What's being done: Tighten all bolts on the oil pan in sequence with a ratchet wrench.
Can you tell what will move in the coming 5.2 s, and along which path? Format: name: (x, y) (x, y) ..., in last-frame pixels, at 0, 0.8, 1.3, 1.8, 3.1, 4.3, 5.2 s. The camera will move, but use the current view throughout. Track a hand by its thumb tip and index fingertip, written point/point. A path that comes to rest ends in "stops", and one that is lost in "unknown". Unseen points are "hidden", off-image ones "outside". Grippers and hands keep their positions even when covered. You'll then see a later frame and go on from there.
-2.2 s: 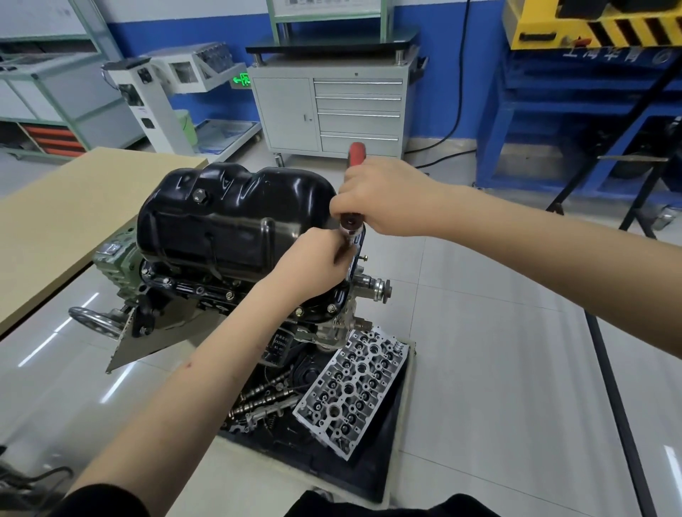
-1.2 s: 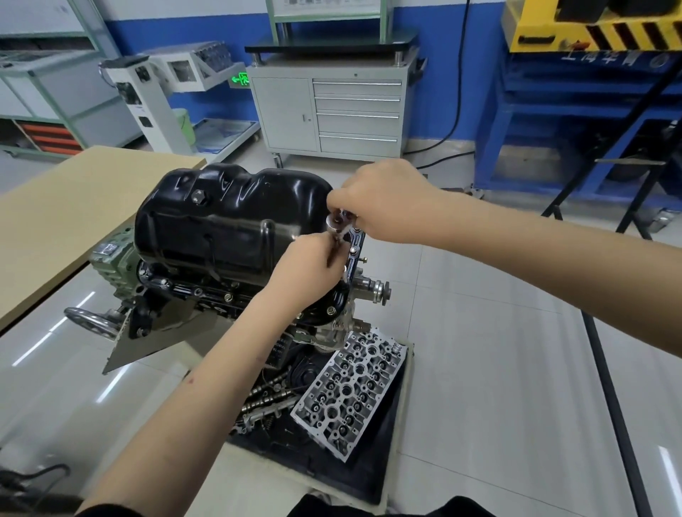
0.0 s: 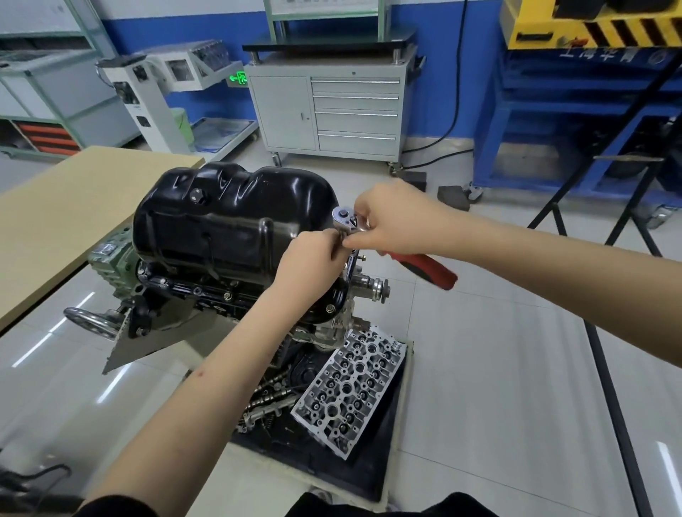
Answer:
ratchet wrench with red handle: (368, 232) (347, 219) (348, 217) (350, 220) (347, 222) (353, 221) (344, 219)
left hand: (346, 234)/(335, 252) (352, 233)/(331, 263) stops
right hand: (344, 239)/(366, 235) (360, 204)/(343, 200) (350, 219)/(348, 208) (343, 231)/(352, 213) (355, 197)/(338, 203) (367, 218)/(373, 213) (356, 196)/(345, 201)

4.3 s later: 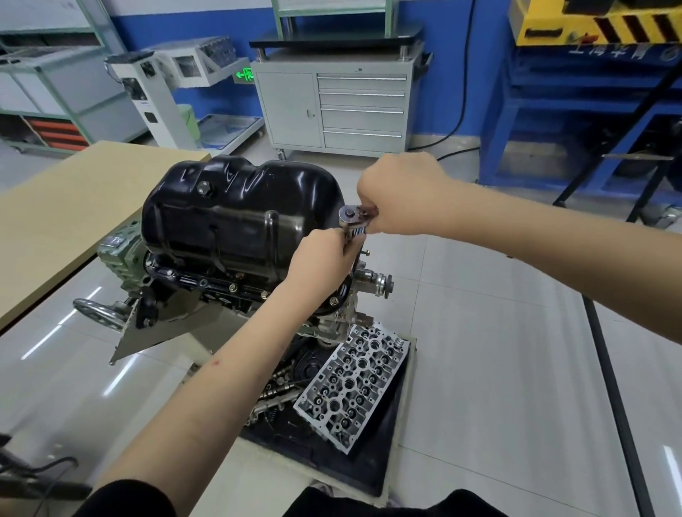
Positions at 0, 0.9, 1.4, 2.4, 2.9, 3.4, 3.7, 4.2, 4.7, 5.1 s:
ratchet wrench with red handle: (357, 214) (348, 212) (368, 220) (381, 205) (435, 210) (351, 270) (336, 271) (373, 195) (381, 214) (357, 250)
left hand: (362, 231)/(337, 255) (354, 232)/(335, 256) (354, 234)/(343, 254) (373, 217)/(365, 222) (414, 197)/(375, 232) (385, 186)/(364, 231) (350, 173)/(350, 220) (360, 186)/(349, 219) (332, 162)/(360, 203) (298, 176)/(339, 206)
right hand: (370, 211)/(377, 206) (360, 190)/(350, 194) (360, 240)/(375, 245) (378, 219)/(411, 222) (394, 242)/(413, 245) (327, 283)/(343, 302) (308, 280)/(320, 299) (371, 203)/(367, 204) (379, 227)/(406, 235) (353, 252)/(362, 281)

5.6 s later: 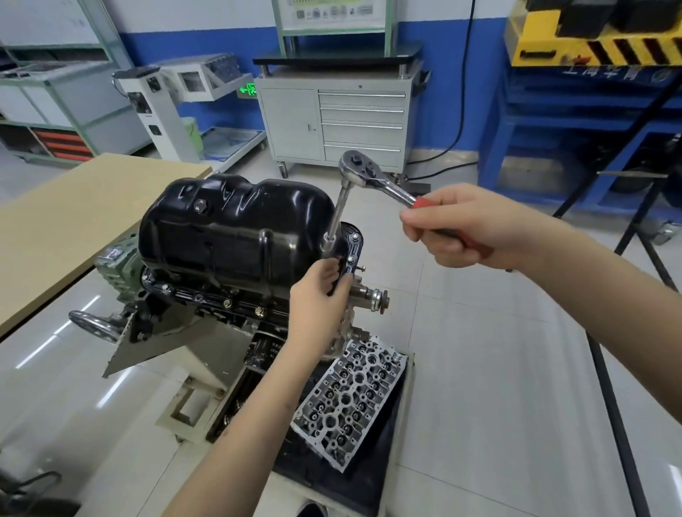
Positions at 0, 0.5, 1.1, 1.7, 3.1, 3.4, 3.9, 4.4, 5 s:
ratchet wrench with red handle: (396, 193) (355, 259) (346, 268) (341, 253) (312, 259) (311, 271) (322, 275) (307, 264) (345, 296)
left hand: (350, 274)/(345, 261) (322, 299)/(319, 297) (327, 306)/(326, 308) (327, 301)/(323, 307) (329, 302)/(327, 314) (332, 304)/(324, 310) stops
right hand: (400, 219)/(417, 244) (355, 277)/(378, 298) (344, 285)/(370, 302) (354, 260)/(337, 259) (301, 275)/(321, 255) (311, 276)/(316, 258) (307, 288)/(330, 262) (311, 271)/(328, 248) (289, 280)/(333, 265)

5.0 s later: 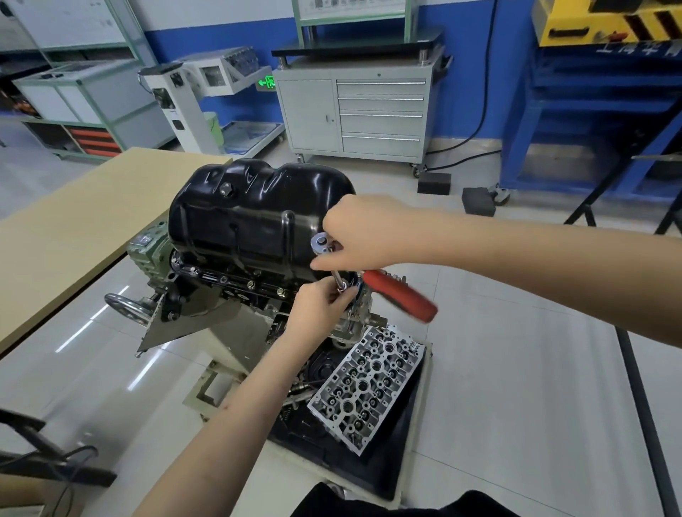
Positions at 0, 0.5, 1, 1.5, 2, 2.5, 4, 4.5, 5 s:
ratchet wrench with red handle: (364, 275) (341, 252) (336, 243) (344, 243) (340, 248) (334, 250) (336, 247) stops
left hand: (351, 285)/(342, 293) (351, 286)/(345, 292) (352, 287)/(350, 289) (353, 286)/(353, 286) (351, 287)/(351, 279) (353, 289)/(352, 282) (352, 286)/(350, 287) (352, 289)/(353, 291) (354, 287)/(354, 285)
right hand: (311, 257)/(354, 241) (326, 258)/(356, 239) (335, 237)/(351, 234) (343, 229)/(333, 236) (339, 244)/(342, 240) (328, 265)/(358, 236) (335, 248)/(350, 241) (340, 238)/(330, 240) (339, 234)/(338, 235)

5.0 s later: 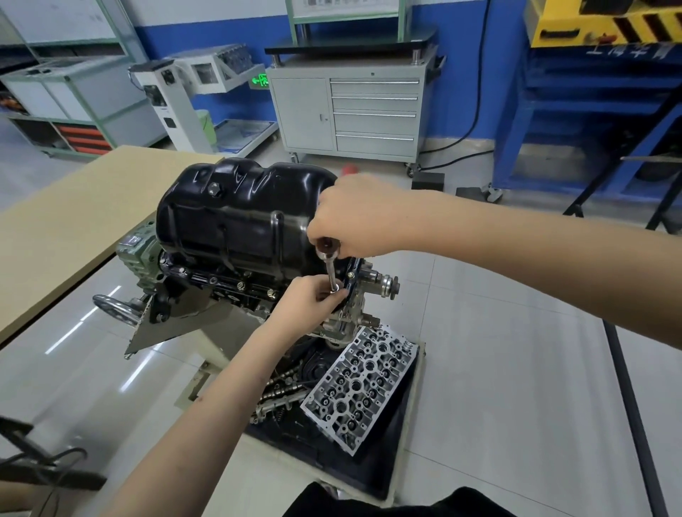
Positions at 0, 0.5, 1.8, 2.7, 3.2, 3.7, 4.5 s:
ratchet wrench with red handle: (328, 246) (324, 248) (330, 246) (329, 249) (328, 253) (330, 248) (348, 226)
right hand: (328, 234)/(327, 235) (321, 248)/(345, 235) (328, 248)/(347, 236) (324, 258)/(353, 237) (327, 258)/(354, 238) (326, 256)/(345, 243) (352, 229)/(362, 218)

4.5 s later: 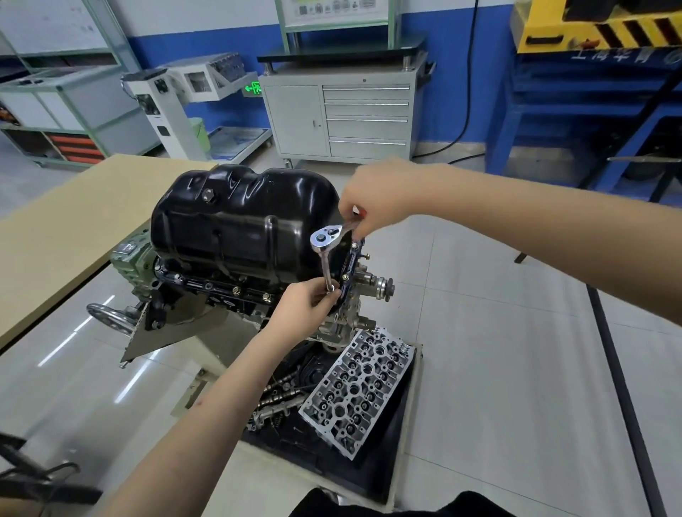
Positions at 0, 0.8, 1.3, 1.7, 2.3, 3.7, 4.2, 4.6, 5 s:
ratchet wrench with red handle: (341, 229) (353, 239) (314, 289) (334, 289) (348, 238) (354, 244) (300, 266) (304, 270) (278, 256)
left hand: (338, 289)/(340, 287) (338, 188)/(343, 236) (296, 181)/(314, 212) (302, 213)/(334, 250) (338, 253)/(342, 250) (333, 280)/(332, 278) (298, 292)/(292, 296) (303, 294)/(298, 297) (304, 295)/(298, 301)
right hand: (345, 232)/(355, 221) (357, 250)/(383, 265) (287, 308)/(307, 333) (319, 321)/(337, 328) (355, 251)/(370, 252) (320, 231)/(319, 224) (263, 257)/(257, 246) (269, 263)/(265, 257) (260, 268)/(262, 249)

